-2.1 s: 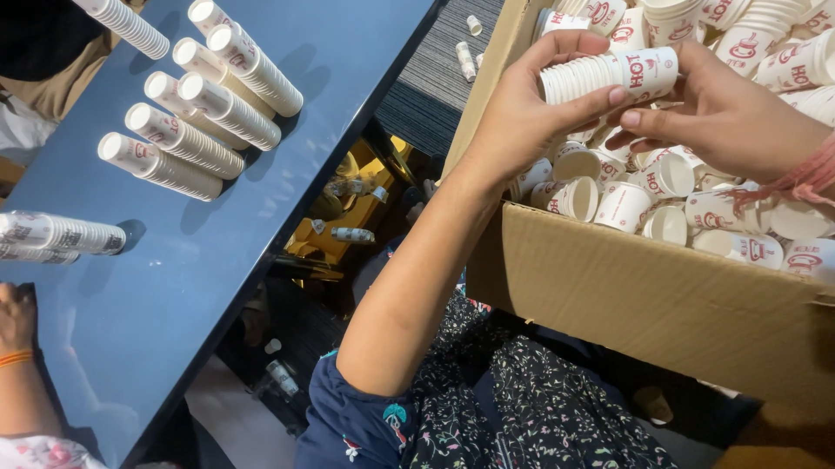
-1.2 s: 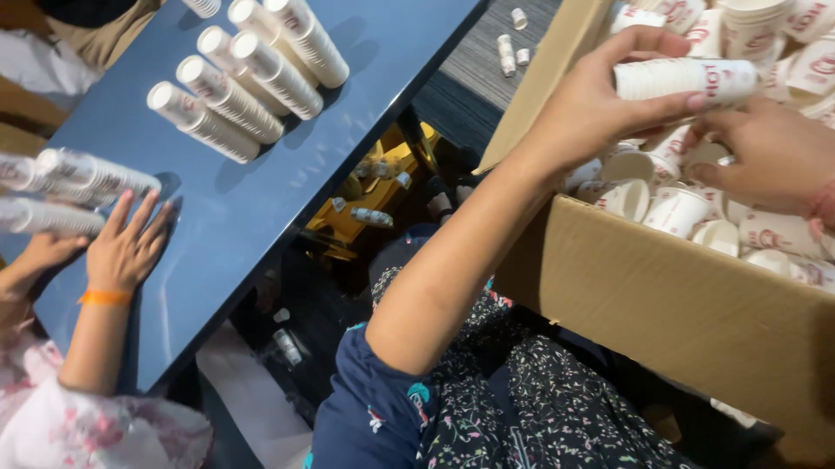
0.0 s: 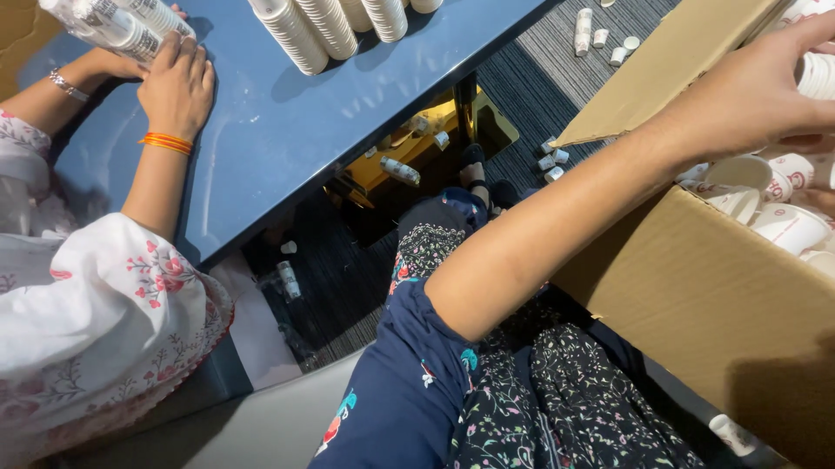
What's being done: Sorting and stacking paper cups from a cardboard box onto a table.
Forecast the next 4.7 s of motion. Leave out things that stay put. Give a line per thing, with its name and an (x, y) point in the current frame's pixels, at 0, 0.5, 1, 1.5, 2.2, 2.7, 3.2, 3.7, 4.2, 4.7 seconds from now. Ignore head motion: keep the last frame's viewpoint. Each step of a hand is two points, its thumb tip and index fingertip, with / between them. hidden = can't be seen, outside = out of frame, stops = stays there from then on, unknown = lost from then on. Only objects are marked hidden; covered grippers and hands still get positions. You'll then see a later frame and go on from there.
tall stack of paper cups: (819, 76) (769, 97) (757, 97) (757, 115) (756, 117) (757, 123) (762, 118) (770, 121) (769, 120) (757, 127)
few nested paper cups: hidden (818, 111) outside (822, 134) (824, 139) (805, 142) hidden hidden hidden hidden
few nested paper cups: hidden hidden hidden hidden hidden hidden hidden hidden (805, 157) outside
left hand: outside (779, 129)/(780, 73) (768, 119)/(763, 59) (768, 140)/(768, 76) (758, 141)/(747, 82) (761, 149)/(751, 83) (758, 144)/(740, 89) (769, 141)/(753, 89) (765, 144)/(743, 91) (756, 151)/(741, 94)
right hand: (756, 194)/(758, 143) (817, 134)/outside outside (815, 168)/outside (788, 168)/outside (762, 167)/(803, 108) (785, 162)/(822, 92) (737, 183)/(731, 154) (799, 146)/(817, 141) (818, 140)/outside

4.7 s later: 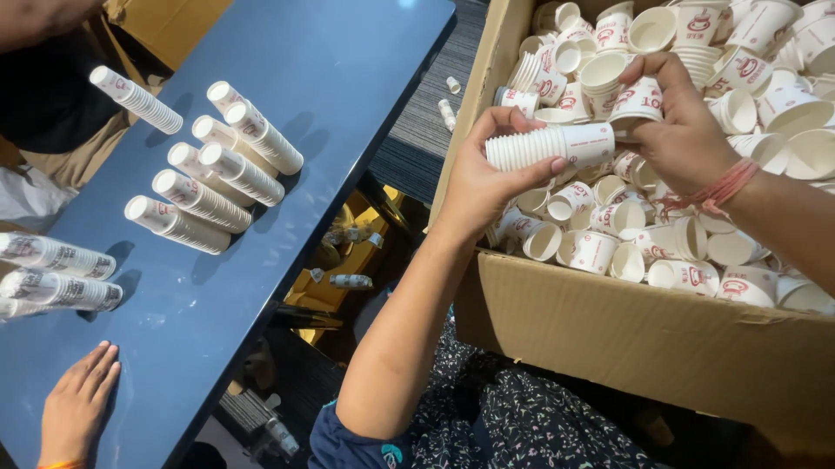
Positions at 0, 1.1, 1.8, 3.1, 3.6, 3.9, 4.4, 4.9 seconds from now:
tall stack of paper cups: (549, 149) (557, 145) (558, 175) (529, 192) (529, 201) (535, 205) (541, 205) (530, 206)
few nested paper cups: (637, 103) (604, 142) (605, 171) hidden hidden hidden hidden hidden
left hand: (557, 166)/(526, 130) (567, 172)/(521, 120) (564, 193)/(526, 157) (548, 196)/(529, 170) (548, 199)/(533, 178) (553, 201)/(539, 178) (561, 214)/(545, 180) (553, 205)/(538, 186)
right hand: (622, 124)/(626, 75) (585, 178)/(603, 129) (583, 209)/(586, 161) (576, 245)/(548, 201) (600, 264)/(570, 228) (570, 253)/(565, 235) (581, 212)/(562, 149) (583, 202)/(589, 166)

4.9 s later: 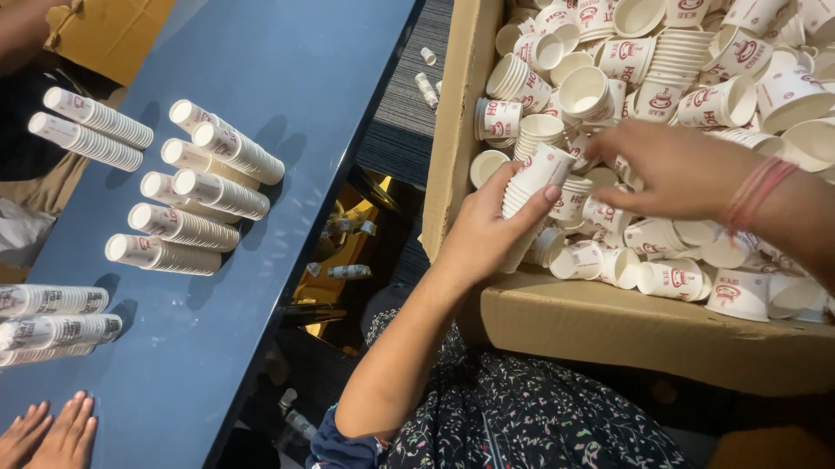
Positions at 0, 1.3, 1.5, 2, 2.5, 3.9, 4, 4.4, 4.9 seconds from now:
tall stack of paper cups: (532, 195) (546, 201) (545, 199) (537, 184) (537, 193) (537, 196) (538, 197) (542, 199) (547, 207)
white paper cup with red print: hidden hidden (623, 127) (555, 157) (556, 169) hidden hidden hidden hidden
white paper cup with red print: hidden hidden hidden hidden (627, 161) (558, 173) (559, 173) (565, 175) hidden
white paper cup with red print: hidden hidden hidden hidden hidden hidden hidden (612, 148) (573, 190)
left hand: (558, 196)/(539, 171) (573, 214)/(555, 189) (568, 210)/(551, 187) (557, 195)/(541, 162) (557, 204)/(539, 174) (555, 209)/(533, 182) (554, 208)/(532, 181) (557, 209)/(536, 183) (570, 222)/(545, 192)
right hand: (587, 182)/(591, 142) (610, 211)/(588, 165) (600, 168)/(605, 140) (595, 166)/(583, 142) (619, 185)/(620, 135) (593, 259)/(574, 253) (589, 240)/(563, 235) (599, 142)/(604, 116) (579, 193)/(543, 175)

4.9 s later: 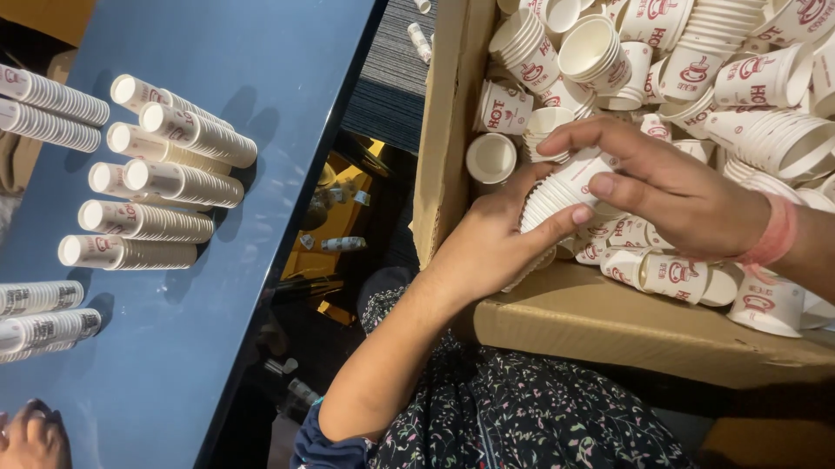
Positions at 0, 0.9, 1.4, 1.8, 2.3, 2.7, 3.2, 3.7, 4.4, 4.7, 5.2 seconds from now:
tall stack of paper cups: (561, 198) (422, 228) hidden hidden hidden hidden hidden (154, 278) stops
short stack of paper cups: hidden (530, 216) (530, 216) (530, 216) (530, 216) (530, 216) (530, 216) (566, 206) (570, 104) (562, 120) (551, 180)
left hand: (586, 212)/(556, 173) (393, 263)/(439, 192) (256, 296)/(257, 233) (331, 331)/(314, 293) (352, 351)/(323, 328) (343, 330)/(306, 321) (262, 262)/(212, 260) (262, 279)/(175, 310) (557, 173)/(485, 75) (592, 122)/(565, 66) (608, 200)/(567, 145)
right hand: (598, 179)/(554, 154) (562, 341)/(521, 284) (568, 308)/(513, 249) (558, 304)/(498, 243) (563, 300)/(499, 242) (543, 247)/(501, 217) (576, 221)/(517, 187) (578, 196)/(575, 177) (596, 96)/(623, 89) (593, 109)/(624, 98) (598, 155)/(594, 136)

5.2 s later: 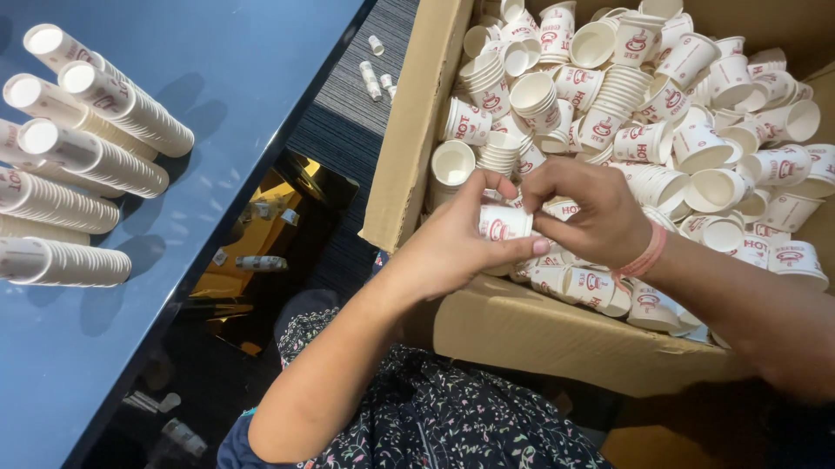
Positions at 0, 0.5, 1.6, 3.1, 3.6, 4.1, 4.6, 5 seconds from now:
short stack of paper cups: (505, 224) (494, 225) (433, 268) (387, 317) (385, 322) (369, 319) (401, 310) (420, 304)
few nested paper cups: hidden hidden hidden hidden hidden (549, 171) (549, 166) (508, 229)
left hand: (540, 251)/(513, 200) (528, 237)/(511, 214) (460, 276)/(446, 246) (439, 332)/(438, 292) (439, 333)/(435, 294) (421, 326)/(424, 291) (439, 324)/(440, 288) (477, 326)/(459, 223)
right hand: (534, 214)/(534, 198) (531, 218)/(530, 203) (516, 248)/(509, 238) (452, 337)/(439, 326) (453, 329)/(448, 319) (425, 341)/(411, 324) (558, 192)/(555, 173) (544, 235)/(531, 222)

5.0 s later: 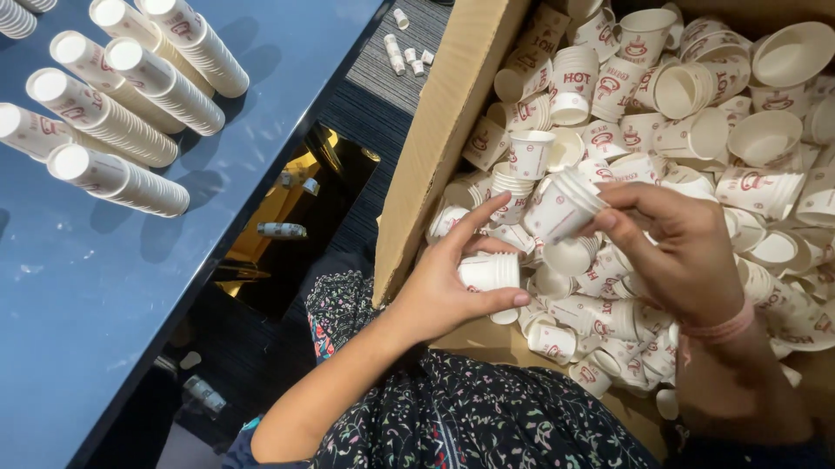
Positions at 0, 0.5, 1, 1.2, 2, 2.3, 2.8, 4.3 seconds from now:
short stack of paper cups: (489, 272) (455, 270) (453, 278) (450, 277) (448, 278) (466, 279) (476, 282) (485, 291)
few nested paper cups: (564, 207) (508, 257) (491, 260) (489, 262) (503, 261) hidden hidden hidden
left hand: (523, 302)/(510, 199) (485, 289)/(479, 230) (490, 293)/(479, 243) (486, 297)/(475, 242) (484, 299)/(468, 247) (488, 303)/(480, 248) (490, 297)/(495, 256) (517, 318)/(514, 263)
right hand: (601, 216)/(587, 203) (540, 272)/(534, 264) (514, 281)/(511, 267) (514, 283)/(511, 270) (538, 274)/(532, 271) (508, 298)/(499, 280) (563, 232)/(590, 218) (523, 315)/(523, 309)

